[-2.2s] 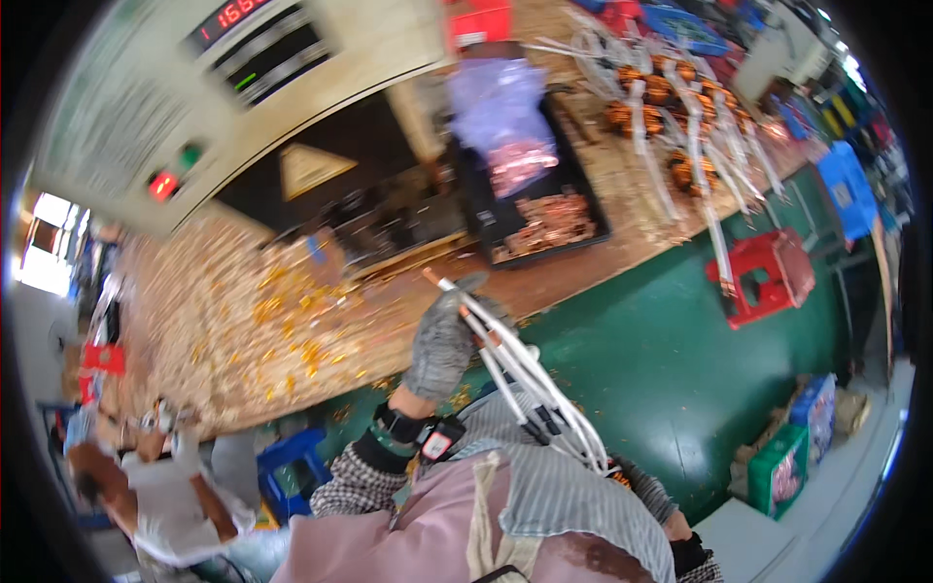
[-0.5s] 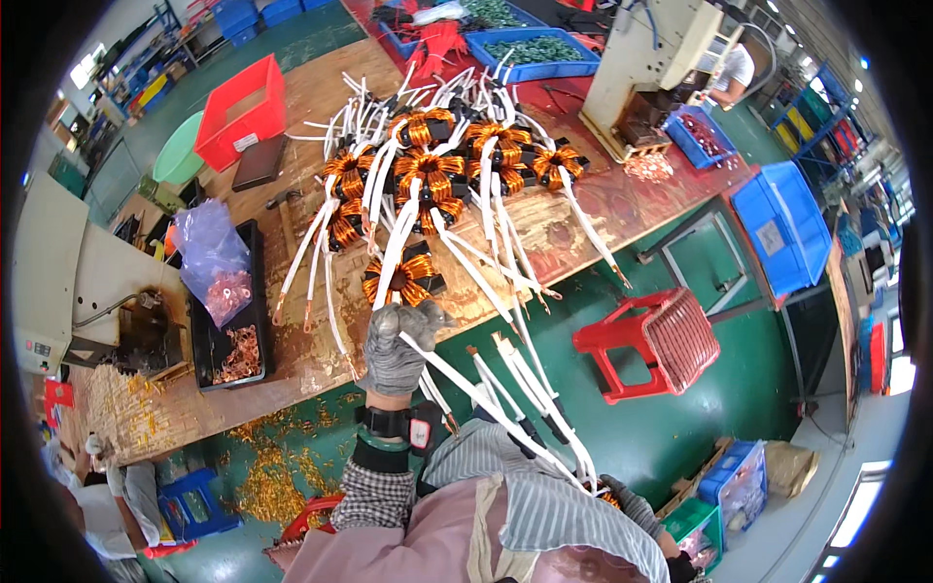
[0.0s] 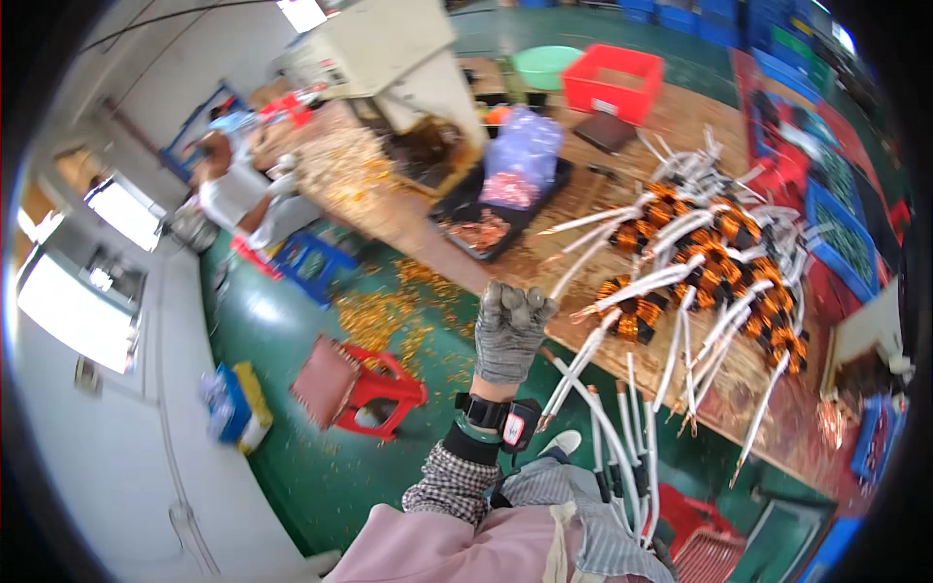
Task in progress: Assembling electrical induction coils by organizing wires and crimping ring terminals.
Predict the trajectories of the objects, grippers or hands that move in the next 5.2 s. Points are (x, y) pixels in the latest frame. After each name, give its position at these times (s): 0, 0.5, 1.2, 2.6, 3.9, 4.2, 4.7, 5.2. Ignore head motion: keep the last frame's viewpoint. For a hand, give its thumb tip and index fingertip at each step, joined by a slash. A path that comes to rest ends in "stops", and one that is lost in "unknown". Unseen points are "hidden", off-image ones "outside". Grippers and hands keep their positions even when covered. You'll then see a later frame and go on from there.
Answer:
copper toroidal coil with white leads: (641, 542) (767, 524) (838, 360) (830, 374) (819, 398) (818, 399) (818, 401) (800, 392)
left hand: (487, 284)/(505, 310) (410, 401)/(417, 390) (530, 401)/(544, 399) (729, 429)/(719, 412) (765, 521)/(766, 524) (713, 538)/(716, 535) (783, 457)/(775, 457) (772, 446)/(762, 454)
right hand: (648, 504)/(649, 469) (748, 551)/(771, 498) (846, 340)/(843, 335) (838, 359)/(838, 351) (780, 490)/(772, 489) (772, 498)/(759, 506) (753, 480)/(740, 487) (831, 362)/(818, 366)

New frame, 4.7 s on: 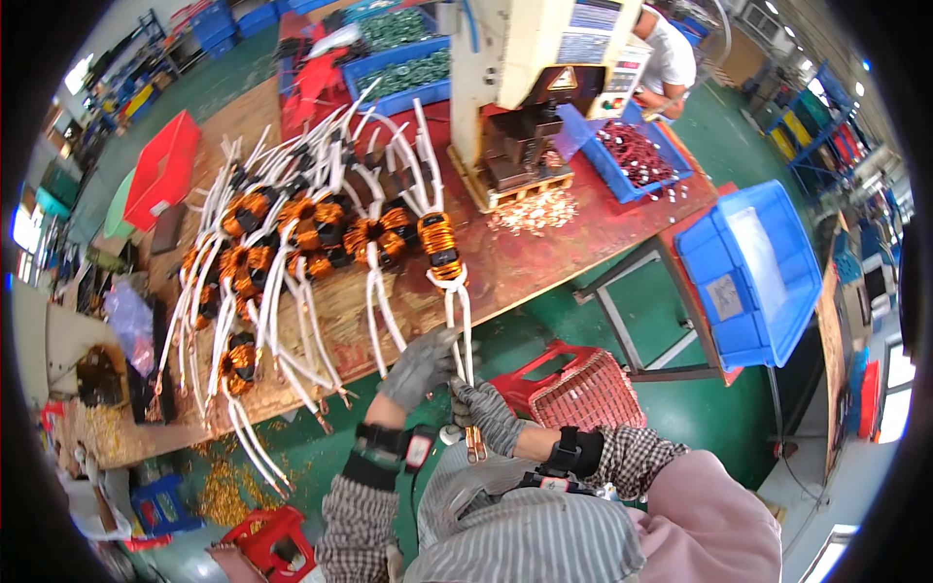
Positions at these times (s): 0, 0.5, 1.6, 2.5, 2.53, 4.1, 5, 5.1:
copper toroidal coil with white leads: (440, 248) (415, 263) (424, 324) (395, 288) (395, 289) (438, 306) (418, 289) (418, 289)
left hand: (449, 335)/(460, 332) (430, 337)/(434, 350) (434, 421)/(417, 408) (312, 334)/(306, 326) (312, 333)/(306, 326) (424, 319)/(427, 297) (345, 224)/(317, 204) (346, 233)/(321, 202)
right hand: (452, 378)/(447, 394) (450, 191)/(447, 206) (504, 167)/(511, 168) (561, 219)/(548, 218) (560, 220)/(548, 218) (538, 213)/(533, 232) (385, 242)/(394, 231) (385, 245)/(396, 234)

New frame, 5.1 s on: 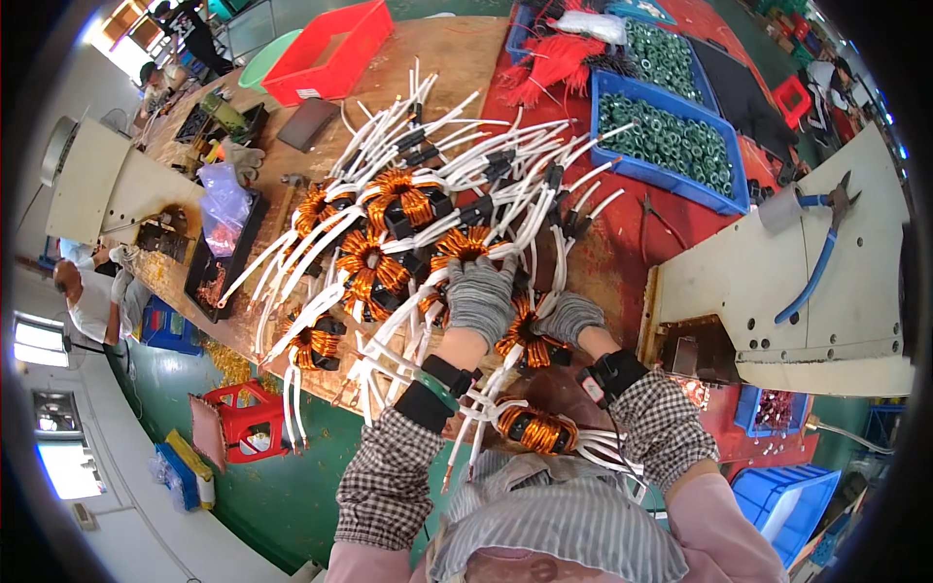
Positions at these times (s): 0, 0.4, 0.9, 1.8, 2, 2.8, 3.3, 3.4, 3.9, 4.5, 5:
copper toroidal coil with white leads: (465, 255) (472, 256) (431, 273) (333, 164) (347, 160) stops
copper toroidal coil with white leads: (529, 334) (538, 343) (538, 352) (542, 356) (546, 361) (551, 364) (551, 369) (545, 367) (555, 371) (545, 271) (539, 231)
left hand: (510, 307)/(505, 251) (503, 298)/(496, 233) (449, 308)/(437, 244) (343, 181)/(339, 144) (380, 210)/(367, 177) (560, 288)/(551, 283) (572, 324)/(560, 286) (555, 329)/(546, 299) (530, 396)/(540, 347) (547, 290)/(522, 260) (536, 223)/(515, 210)
right hand: (538, 328)/(553, 317) (547, 344)/(559, 330) (549, 355)/(567, 340) (550, 359)/(564, 347) (551, 362)/(568, 345) (580, 260)/(582, 279) (576, 266)/(561, 260) (586, 274)/(577, 271) (617, 315)/(630, 338) (593, 169)/(589, 177) (591, 191)/(586, 181)

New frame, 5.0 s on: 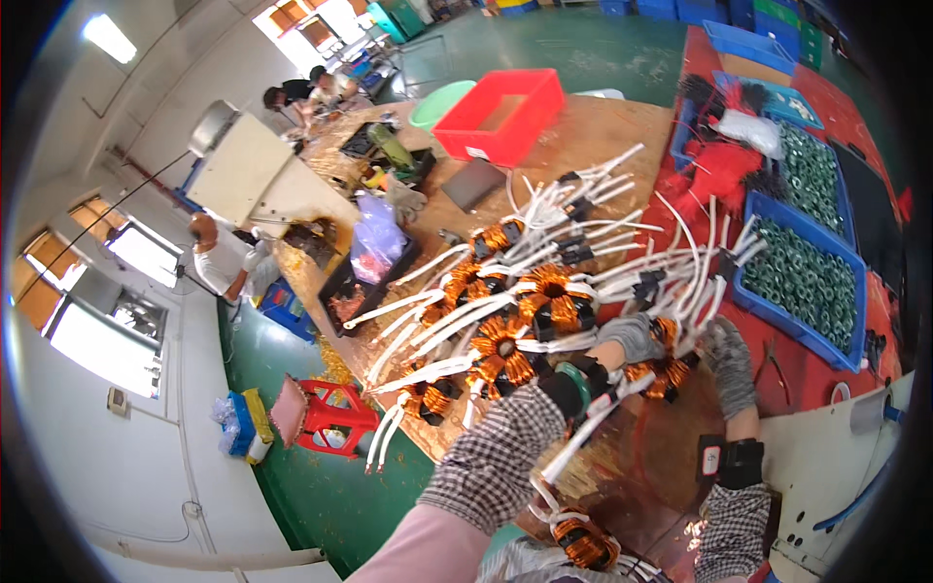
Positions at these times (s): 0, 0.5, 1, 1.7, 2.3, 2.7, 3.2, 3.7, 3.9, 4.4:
copper toroidal coil with white leads: (586, 544) (586, 544) (585, 536) (576, 520) (560, 470) (566, 451) (581, 468) (561, 476) (569, 488) (554, 458)
left hand: (658, 352)/(644, 332) (575, 531)/(616, 495) (554, 514)/(571, 492) (558, 504)/(574, 475) (603, 454)/(622, 418) (526, 423)/(551, 392) (545, 440)/(572, 410) (550, 453)/(557, 420) (545, 457)/(552, 429) (566, 526)/(569, 509)
right hand: (716, 328)/(715, 315) (759, 408)/(744, 380) outside/(676, 550) (629, 576)/(638, 563) (619, 578)/(657, 541) (649, 571)/(658, 567) (656, 564)/(660, 564) outside/(664, 581) outside outside/(691, 581)

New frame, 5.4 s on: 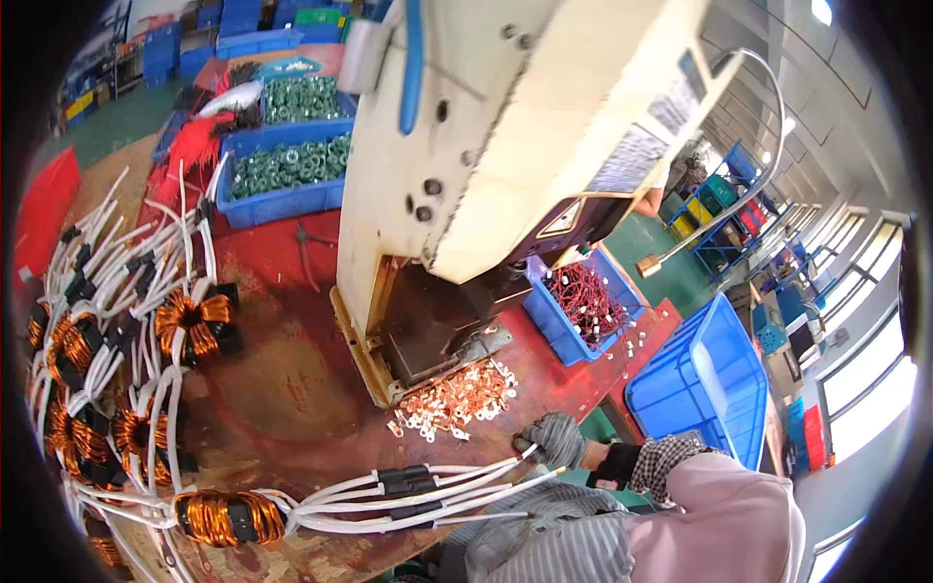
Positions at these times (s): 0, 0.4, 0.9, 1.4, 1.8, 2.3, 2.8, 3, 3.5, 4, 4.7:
copper toroidal coil with white leads: (230, 517) (207, 505) (270, 530) (294, 534) (290, 524) (324, 513) (302, 549) (245, 514) (220, 504) (215, 517) (311, 526)
left hand: (378, 543)/(367, 536) (364, 533)/(357, 527) (395, 557)/(385, 553) (288, 512)/(262, 491) (264, 519)/(238, 498) (277, 516)/(244, 487) (253, 559)/(198, 529) (306, 492)/(275, 471) (351, 512)/(311, 483) (323, 511)/(283, 483) (302, 497)/(270, 471)
right hand: (520, 451)/(521, 444) (509, 449)/(514, 441) (508, 451)/(516, 438) (510, 449)/(517, 436) (509, 461)/(509, 446) (511, 464)/(507, 453) (516, 462)/(518, 451) (543, 443)/(541, 435) (552, 415)/(544, 415) (544, 430)/(543, 429) (551, 415)/(551, 427)

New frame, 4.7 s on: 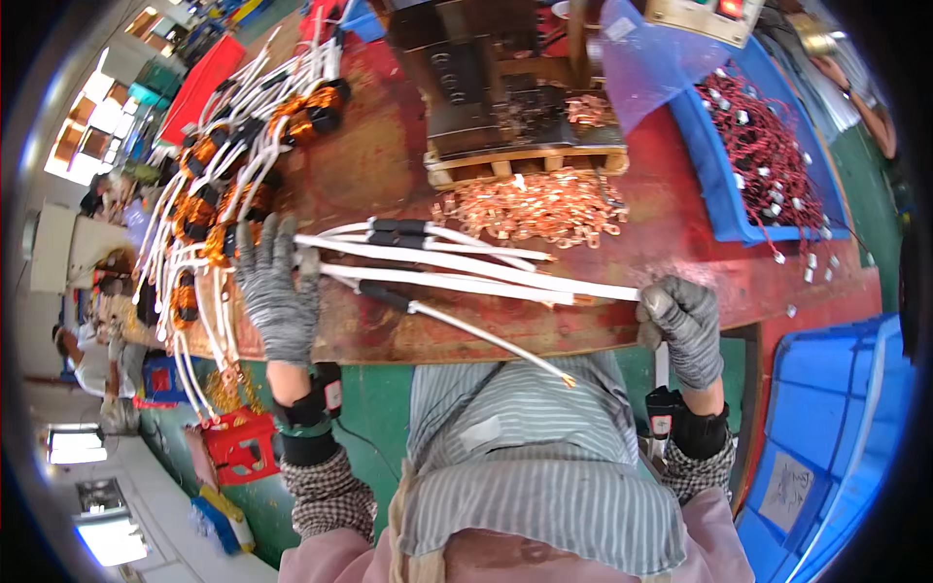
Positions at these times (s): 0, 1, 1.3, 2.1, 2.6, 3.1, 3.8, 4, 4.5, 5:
copper toroidal coil with white leads: (233, 245) (233, 252) (230, 251) (240, 245) (243, 244) (238, 248) (253, 248) (262, 247) (257, 246) (254, 247)
left hand: (309, 252)/(289, 220) (462, 268)/(468, 226) (444, 285)/(438, 271) (553, 381)/(561, 357) (539, 431)/(544, 423) (539, 432)/(536, 426) (513, 441)/(520, 436) (520, 442)/(523, 436) (516, 444)/(524, 434) (523, 440)/(529, 431)
right hand: (648, 293)/(647, 317) (707, 241)/(683, 284) (716, 235)/(697, 272) (683, 272)/(667, 299) (640, 314)/(627, 304) (551, 273)/(567, 263) (582, 337)/(597, 326) (574, 385)/(586, 359) (565, 390)/(560, 370) (564, 281)/(571, 262)

